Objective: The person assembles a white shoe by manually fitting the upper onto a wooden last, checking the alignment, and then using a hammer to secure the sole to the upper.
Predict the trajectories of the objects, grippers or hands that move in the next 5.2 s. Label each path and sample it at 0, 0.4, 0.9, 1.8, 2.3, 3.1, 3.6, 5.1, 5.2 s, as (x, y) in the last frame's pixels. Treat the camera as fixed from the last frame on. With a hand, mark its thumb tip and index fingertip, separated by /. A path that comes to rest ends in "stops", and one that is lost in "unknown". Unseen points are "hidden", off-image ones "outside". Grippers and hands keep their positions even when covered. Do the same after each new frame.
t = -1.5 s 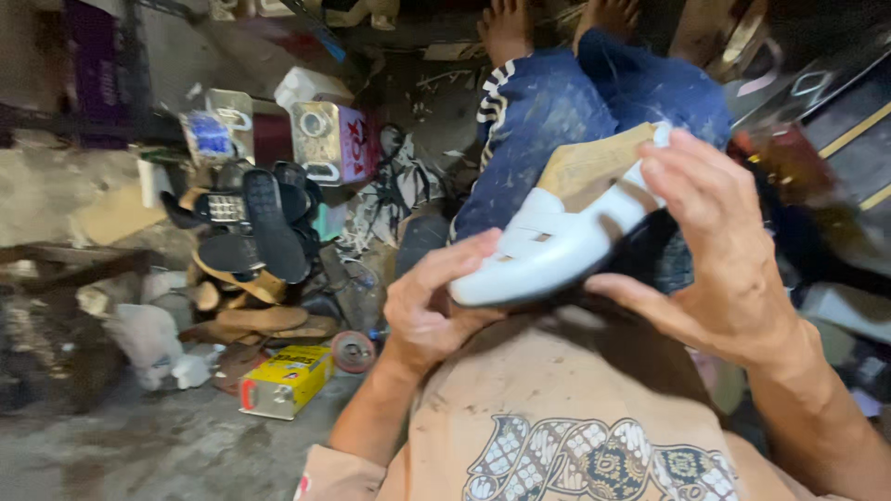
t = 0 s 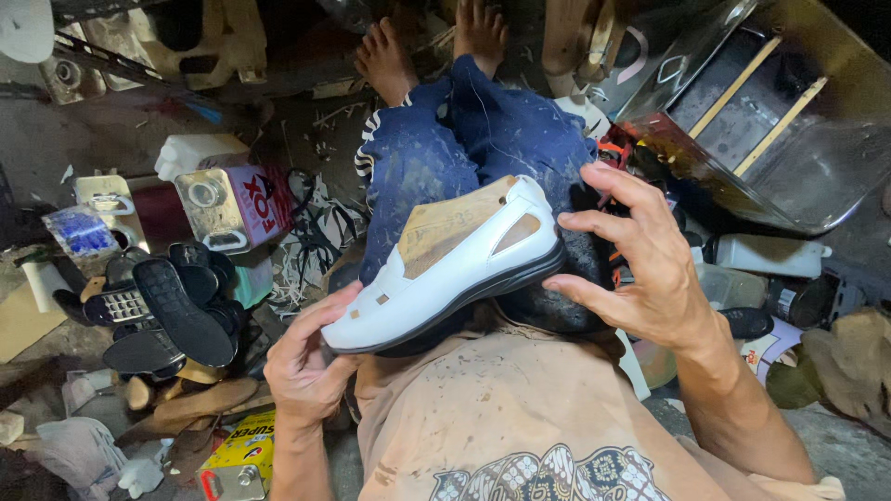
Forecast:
white shoe with black sole on a wooden last: (448, 271) (439, 262) (439, 263) (464, 316) (417, 221) (445, 184) (450, 183) (458, 184) (458, 184)
cobbler's hammer with wooden handle: hidden hidden hidden hidden hidden (646, 343) (610, 340) (625, 351) (624, 351)
left hand: (365, 355)/(349, 317) (464, 312)/(469, 232) (466, 308)/(475, 237) (483, 358)/(461, 273) (396, 230)/(396, 196) (429, 177)/(430, 158) (429, 167)/(434, 150) (438, 181)/(430, 155) (438, 181)/(429, 153)
right hand: (549, 286)/(570, 225) (523, 287)/(546, 250) (506, 282)/(537, 270) (585, 273)/(587, 178) unknown

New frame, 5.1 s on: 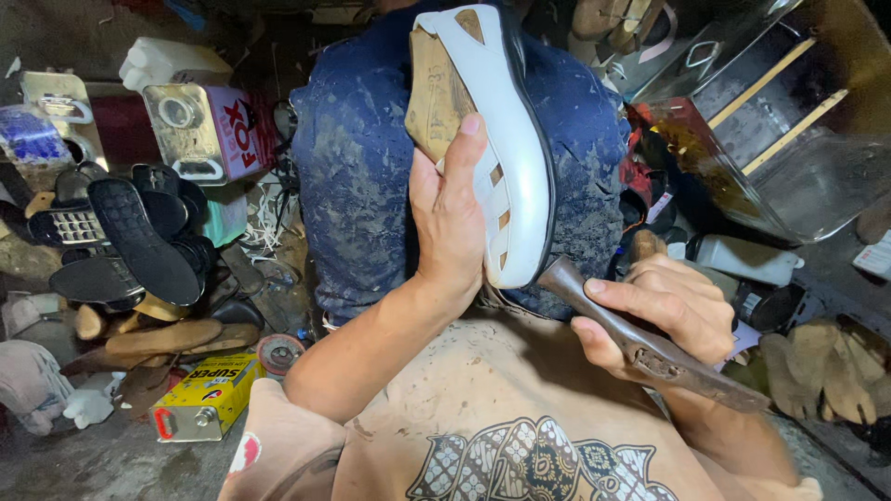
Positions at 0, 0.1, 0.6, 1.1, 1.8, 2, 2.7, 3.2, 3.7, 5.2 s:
cobbler's hammer with wooden handle: (649, 348) (646, 348) (665, 352) (668, 350) (680, 336) (682, 305) (677, 332) (684, 311) (674, 337) (685, 295)
left hand: (469, 135)/(458, 105) (470, 135)/(457, 102) (472, 139)/(461, 110) (471, 145)/(456, 113) (479, 155)/(454, 119) (476, 156)/(451, 123) (476, 158)/(447, 117) (482, 166)/(448, 122) (483, 173)/(450, 126) (485, 184)/(448, 138)
right hand: (578, 321)/(596, 290) (575, 317)/(593, 289) (572, 312)/(578, 286) (580, 319)/(594, 286) (582, 295)/(590, 276) (581, 287)/(588, 268) (587, 297)/(596, 268) (583, 287)/(594, 265) (584, 294)/(596, 267) (590, 263)/(595, 243)

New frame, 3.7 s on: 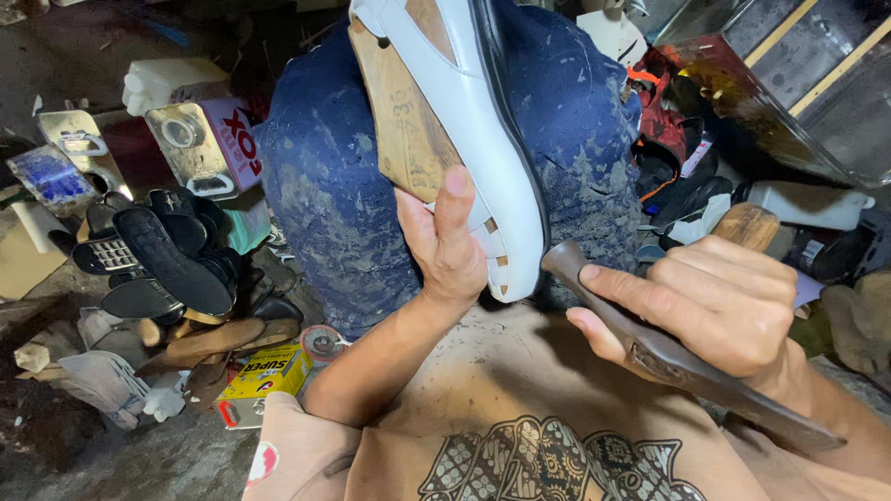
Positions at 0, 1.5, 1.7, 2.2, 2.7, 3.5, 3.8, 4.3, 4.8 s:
white shoe with black sole on a wooden last: (459, 136) (458, 135) (459, 134) (460, 133) (462, 132) (480, 164) (475, 158) stops
cobbler's hammer with wooden handle: (675, 356) (686, 310) (686, 281) (687, 323) (690, 307) (704, 348) (702, 351) (698, 321) (704, 318)
left hand: (457, 184)/(422, 130) (464, 192)/(424, 142) (466, 190)/(434, 142) (470, 200)/(422, 144) (474, 202)/(429, 145) (480, 222)/(444, 162) (474, 221)/(436, 162) (476, 224)/(436, 164) (483, 222)/(444, 163)
right hand: (575, 309)/(587, 279) (577, 277)/(583, 253) (573, 274)/(580, 249) (584, 287)/(596, 253) (582, 274)/(596, 246) (590, 321)/(607, 285) (592, 314)/(611, 278) (587, 291)/(603, 263) (591, 302)/(604, 267)

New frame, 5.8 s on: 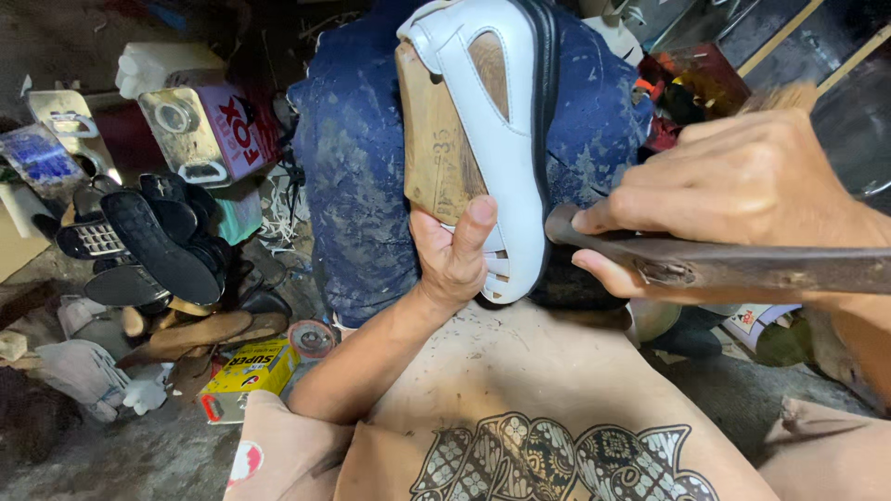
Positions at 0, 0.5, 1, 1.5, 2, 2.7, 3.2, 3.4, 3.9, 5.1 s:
white shoe with black sole on a wooden last: (480, 142) (484, 147) (491, 154) (490, 152) (493, 152) (490, 148) (488, 144) (491, 144) (500, 165) (483, 156)
cobbler's hammer with wooden handle: (693, 264) (715, 267) (707, 238) (711, 263) (701, 244) (698, 299) (694, 329) (682, 339) (722, 291) (655, 260)
left hand: (486, 205)/(454, 134) (482, 210)/(447, 148) (487, 211)/(458, 145) (486, 211)/(458, 148) (488, 209)/(468, 145) (488, 204)/(460, 150) (487, 200)/(465, 146) (486, 201)/(471, 152) (484, 198)/(405, 91) (453, 157)/(421, 91)
right hand: (578, 258)/(590, 231) (603, 253)/(614, 215) (593, 242)/(602, 215) (590, 263)/(600, 222) (587, 242)/(595, 207) (580, 287)/(592, 252) (583, 304)/(597, 272) (579, 309)/(592, 282) (613, 263)/(628, 229) (562, 222)/(589, 191)

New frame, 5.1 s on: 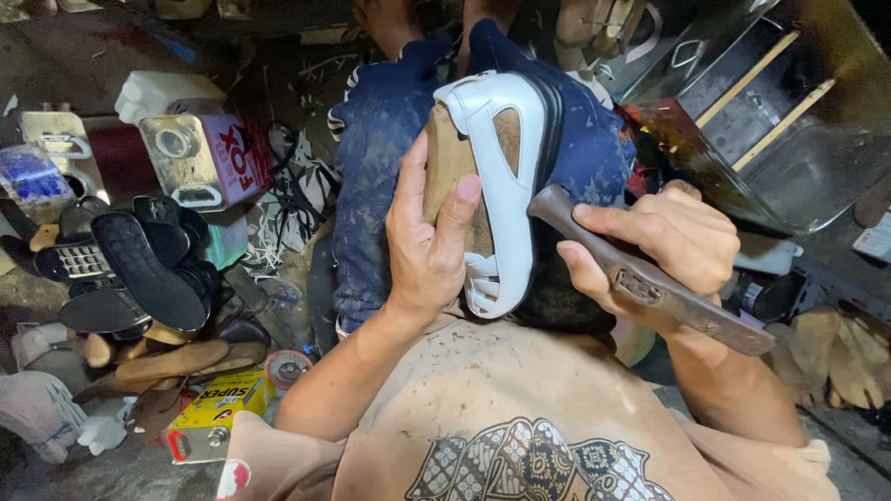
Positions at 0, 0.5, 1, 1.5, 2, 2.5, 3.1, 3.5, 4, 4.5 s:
white shoe with black sole on a wooden last: (493, 189) (499, 253) (492, 239) (492, 233) (495, 242) (491, 238) (491, 234) (495, 227) stops
cobbler's hammer with wooden handle: (643, 281) (717, 276) (636, 309) (643, 287) (650, 304) (646, 280) (667, 260) (678, 249) (690, 229) (684, 165)
left hand: (469, 189)/(437, 132) (480, 250)/(437, 184) (477, 213)/(453, 153) (480, 212)/(459, 156) (483, 215)/(463, 158) (484, 217)/(464, 160) (484, 219)/(466, 161) (491, 222)/(474, 163) (493, 213)/(478, 156) (494, 220)/(484, 162)
right hand: (563, 247)/(585, 222) (603, 283)/(605, 251) (565, 280)/(586, 252) (558, 263)/(574, 239) (559, 280)/(571, 253) (553, 258)/(568, 236) (568, 245)/(584, 223) (581, 232)/(597, 211) (583, 212)/(602, 184) (576, 194)/(581, 170)

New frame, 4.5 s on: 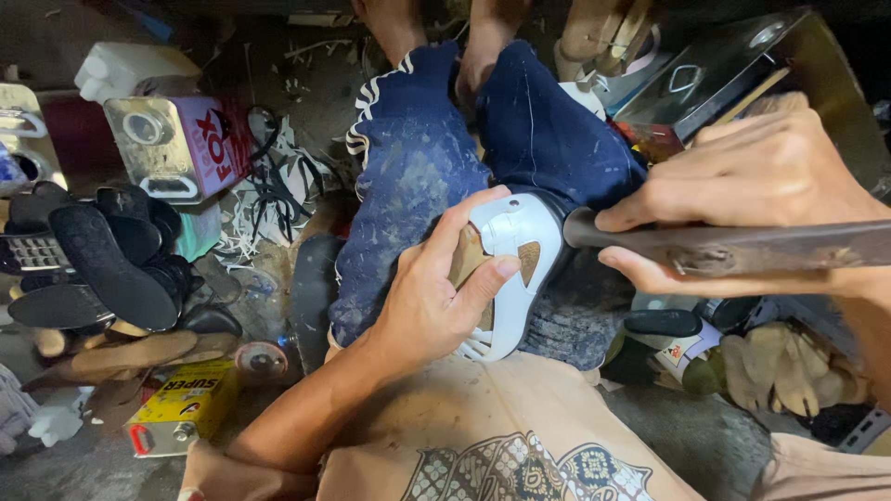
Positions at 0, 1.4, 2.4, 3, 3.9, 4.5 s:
white shoe with black sole on a wooden last: (507, 270) (593, 276) (556, 298) (555, 284) (511, 203) (506, 195)
cobbler's hammer with wooden handle: (713, 253) (739, 404) (732, 411) (730, 426) (696, 405) (670, 396)
left hand: (508, 269)/(498, 203) (570, 274)/(566, 250) (548, 317)/(557, 285) (546, 321)/(557, 285) (496, 212)/(502, 181) (491, 209)/(489, 187)
right hand: (601, 265)/(606, 237) (650, 340)/(665, 318) (635, 367)/(644, 337) (638, 378)/(649, 341) (625, 372)/(639, 343) (593, 349)/(608, 328)

